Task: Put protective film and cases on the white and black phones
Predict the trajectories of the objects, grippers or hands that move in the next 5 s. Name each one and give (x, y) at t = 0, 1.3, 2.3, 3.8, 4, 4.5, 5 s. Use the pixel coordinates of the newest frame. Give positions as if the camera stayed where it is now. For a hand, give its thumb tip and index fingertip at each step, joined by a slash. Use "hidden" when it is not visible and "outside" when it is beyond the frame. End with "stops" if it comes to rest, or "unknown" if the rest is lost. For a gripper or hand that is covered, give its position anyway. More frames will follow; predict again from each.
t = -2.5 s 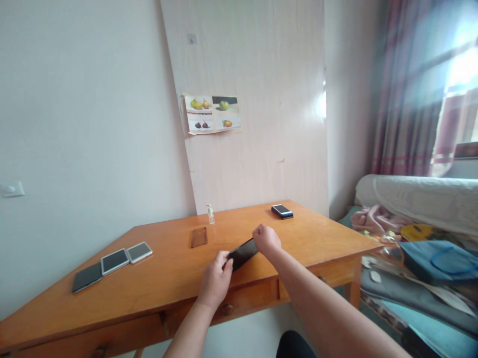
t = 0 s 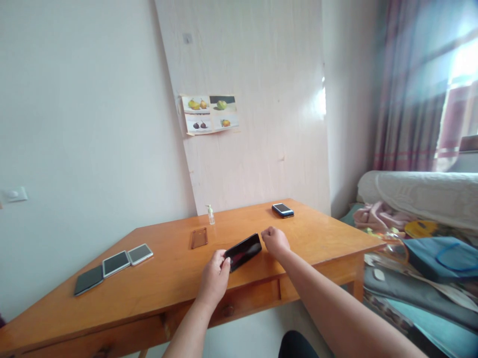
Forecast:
black smartphone: (243, 253) (244, 234) (246, 235) (246, 237) (249, 232) stops
small cleaning wipe: hidden (265, 239) (255, 227) (252, 228) (239, 239) stops
left hand: (229, 260)/(230, 257) (243, 243)/(234, 240) (248, 248)/(237, 232) (248, 249)/(237, 233) (246, 245)/(237, 233) (246, 246)/(238, 236) (247, 246)/(239, 238)
right hand: (263, 233)/(264, 239) (266, 237)/(266, 244) (255, 224)/(255, 226) (251, 231)/(251, 229) (243, 240)/(239, 240) (245, 242)/(242, 242) (246, 241)/(244, 243)

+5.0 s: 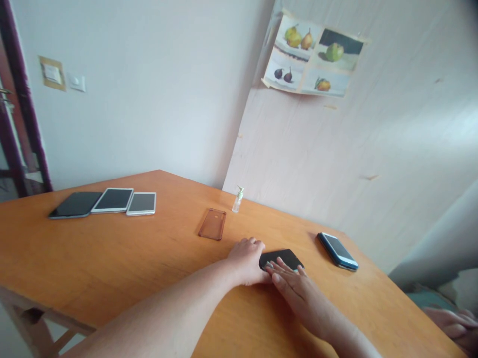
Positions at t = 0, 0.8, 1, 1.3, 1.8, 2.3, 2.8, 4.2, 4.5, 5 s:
black smartphone: (282, 260) (279, 263) (281, 261) (278, 263) (278, 264) (275, 264) (276, 264) (273, 263) (271, 264) (280, 262)
small cleaning wipe: (268, 266) (297, 262) (275, 263) (294, 258) (290, 256) (286, 255) (285, 252) (278, 253) (273, 258) (274, 260)
right hand: (278, 276)/(268, 269) (294, 269)/(287, 265) (281, 272)/(272, 266) (292, 268)/(286, 261) (288, 264)/(283, 257) (284, 259)/(280, 253) (283, 258)/(279, 252) (280, 262)/(274, 255) (278, 267)/(271, 257) (281, 274)/(272, 264)

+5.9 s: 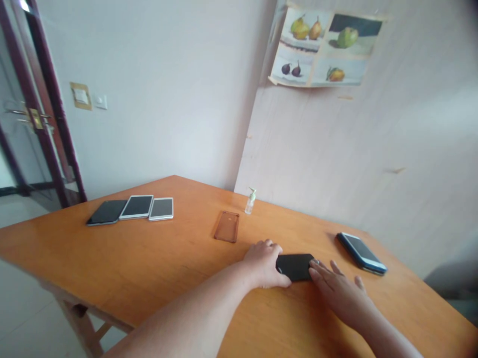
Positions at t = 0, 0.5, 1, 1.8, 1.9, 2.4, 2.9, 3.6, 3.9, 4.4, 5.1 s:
small cleaning wipe: (314, 264) (318, 265) (322, 267) (286, 267) (295, 265) (287, 266) (285, 267) (317, 264) (283, 262) (280, 257) (313, 254)
left hand: (290, 286)/(282, 259) (291, 287)/(281, 258) (292, 289)/(281, 259) (285, 276)/(281, 258) (284, 276)/(281, 259) (283, 274)/(281, 259) (283, 272)/(281, 261) (286, 280)/(281, 256) (287, 275)/(280, 255) (285, 273)/(281, 251) (286, 278)/(281, 250)
right hand: (311, 275)/(304, 265) (315, 276)/(306, 268) (321, 285)/(310, 272) (294, 282)/(284, 270) (299, 278)/(291, 268) (294, 282)/(284, 270) (295, 284)/(284, 271) (313, 269)/(310, 263) (291, 277)/(282, 265) (285, 271)/(277, 259) (308, 260)/(307, 253)

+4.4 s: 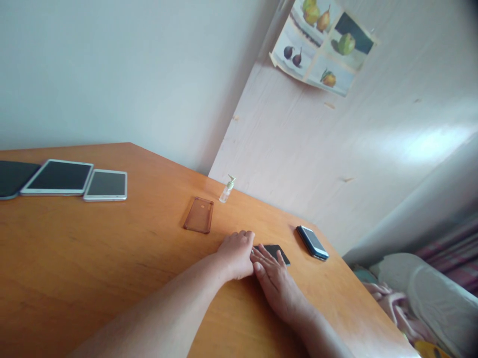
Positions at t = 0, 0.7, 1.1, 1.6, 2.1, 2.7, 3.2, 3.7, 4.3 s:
black smartphone: (272, 254) (267, 258) (260, 257) (261, 255) (269, 254) stops
small cleaning wipe: (254, 250) (280, 246) (264, 246) (264, 248) (268, 254) (279, 255) (275, 255) (272, 255) (281, 256)
left hand: (257, 265)/(254, 243) (257, 270)/(254, 243) (257, 268)/(253, 246) (258, 269)/(253, 251) stops
right hand: (258, 264)/(249, 251) (276, 251)/(274, 245) (267, 259)/(262, 248) (267, 263)/(261, 251) (272, 270)/(264, 257) (277, 271)/(274, 258) (274, 272)/(270, 259) (273, 273)/(267, 260) (277, 270)/(274, 259)

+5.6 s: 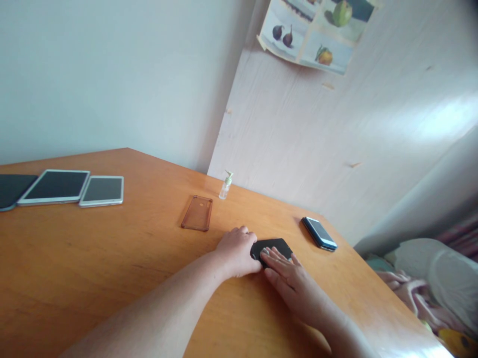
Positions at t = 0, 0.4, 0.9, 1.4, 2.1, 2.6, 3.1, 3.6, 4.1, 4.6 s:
black smartphone: (271, 249) (268, 251) (268, 251) (269, 251) (270, 252) (263, 254) (262, 253) (260, 253) (261, 252) (257, 253)
small cleaning wipe: (266, 251) (280, 247) (281, 246) (284, 246) (289, 251) (266, 247) (264, 243) (259, 243) (262, 255) hidden
right hand: (270, 271)/(262, 254) (279, 261)/(274, 250) (280, 258)/(275, 249) (282, 257)/(277, 248) (293, 250)/(286, 246) (271, 245)/(266, 245) (268, 245)/(264, 247) (270, 250)/(259, 250) (269, 254)/(259, 257) (264, 251)/(255, 253)

